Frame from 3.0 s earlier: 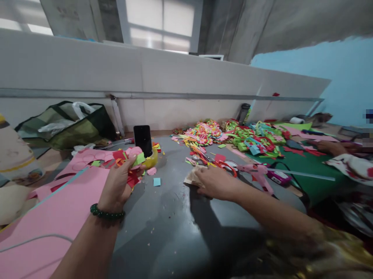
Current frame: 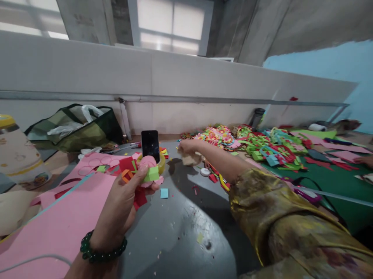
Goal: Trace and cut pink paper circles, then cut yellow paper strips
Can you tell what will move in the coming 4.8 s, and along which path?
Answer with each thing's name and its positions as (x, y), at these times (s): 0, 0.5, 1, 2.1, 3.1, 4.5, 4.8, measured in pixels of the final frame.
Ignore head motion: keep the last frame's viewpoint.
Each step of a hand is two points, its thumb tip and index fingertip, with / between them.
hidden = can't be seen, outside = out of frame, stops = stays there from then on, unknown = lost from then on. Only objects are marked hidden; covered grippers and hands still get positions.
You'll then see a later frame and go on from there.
bunch of colored paper scraps: (145, 172) (143, 173) (152, 177) (149, 180) (151, 189) (149, 191) (132, 178)
beige wiping cloth: (191, 158) (175, 165) (203, 205) (184, 195) hidden outside (163, 225)
left hand: (151, 166)/(147, 171) (153, 169)/(147, 174) (161, 172)/(157, 178) (159, 173)/(153, 172) (157, 184)/(158, 184) (155, 179)/(157, 180) (138, 171)/(140, 168)
right hand: (180, 159)/(180, 156) (167, 164)/(168, 161) (199, 201)/(196, 198) (189, 194)/(176, 193) unknown

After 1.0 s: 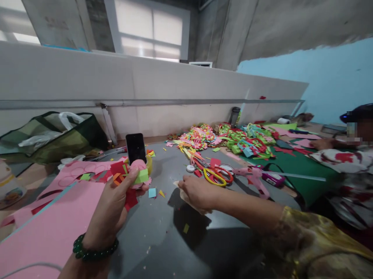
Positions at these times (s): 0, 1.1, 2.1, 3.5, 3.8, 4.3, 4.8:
bunch of colored paper scraps: (134, 175) (133, 178) (138, 190) (137, 191) (117, 180) (114, 180) (114, 175)
beige wiping cloth: (189, 198) (171, 192) hidden (180, 265) (152, 222) (153, 197) (164, 210)
left hand: (143, 169)/(140, 176) (142, 171)/(137, 171) (145, 183)/(145, 184) (142, 180)/(144, 180) (124, 173)/(125, 170) (119, 169)/(120, 168) (118, 167)/(119, 168)
right hand: (185, 194)/(183, 193) (176, 189)/(164, 191) unknown

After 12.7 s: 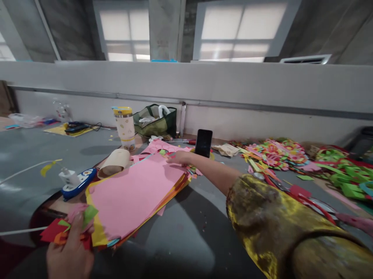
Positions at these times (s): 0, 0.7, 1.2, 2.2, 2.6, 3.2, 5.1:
bunch of colored paper scraps: hidden hidden (161, 179) (171, 167) (177, 167) stops
stack of colored paper sheets with pink top sheet: (137, 194) (161, 198) (253, 239) (255, 238) (255, 238) (250, 235) (237, 230)
right hand: (165, 162)/(174, 163) (190, 169)/(188, 163) (294, 240)/(286, 238) (296, 241)/(291, 221) outside/(297, 227) outside/(276, 246) (252, 208)/(240, 198)

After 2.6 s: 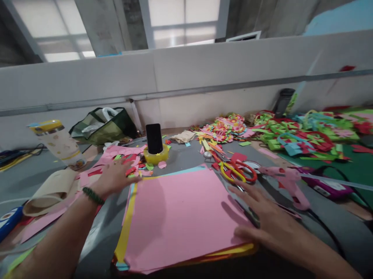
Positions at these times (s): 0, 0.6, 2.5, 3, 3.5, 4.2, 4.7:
bunch of colored paper scraps: (133, 167) (133, 167) (133, 167) (133, 167) (134, 173) (122, 160) (133, 169)
right hand: (234, 230)/(225, 190) (229, 251)/(213, 212) (170, 192)/(172, 183) (163, 169)/(167, 175) (162, 180)/(162, 177) (161, 188)/(160, 180) (161, 187)/(160, 179)

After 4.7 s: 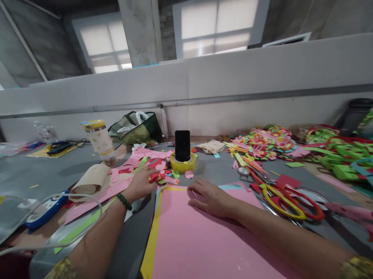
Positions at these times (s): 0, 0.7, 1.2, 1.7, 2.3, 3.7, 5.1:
stack of colored paper sheets with pink top sheet: (209, 236) (209, 236) (209, 236) (209, 236) (209, 236) (214, 247) (212, 236)
left hand: (155, 181)/(160, 173) (161, 175)/(161, 175) unknown
right hand: (190, 202)/(188, 192) (189, 208)/(188, 193) (192, 191)/(191, 192) (193, 192)/(191, 193) (196, 221)/(190, 197) outside (289, 254)/(265, 244)

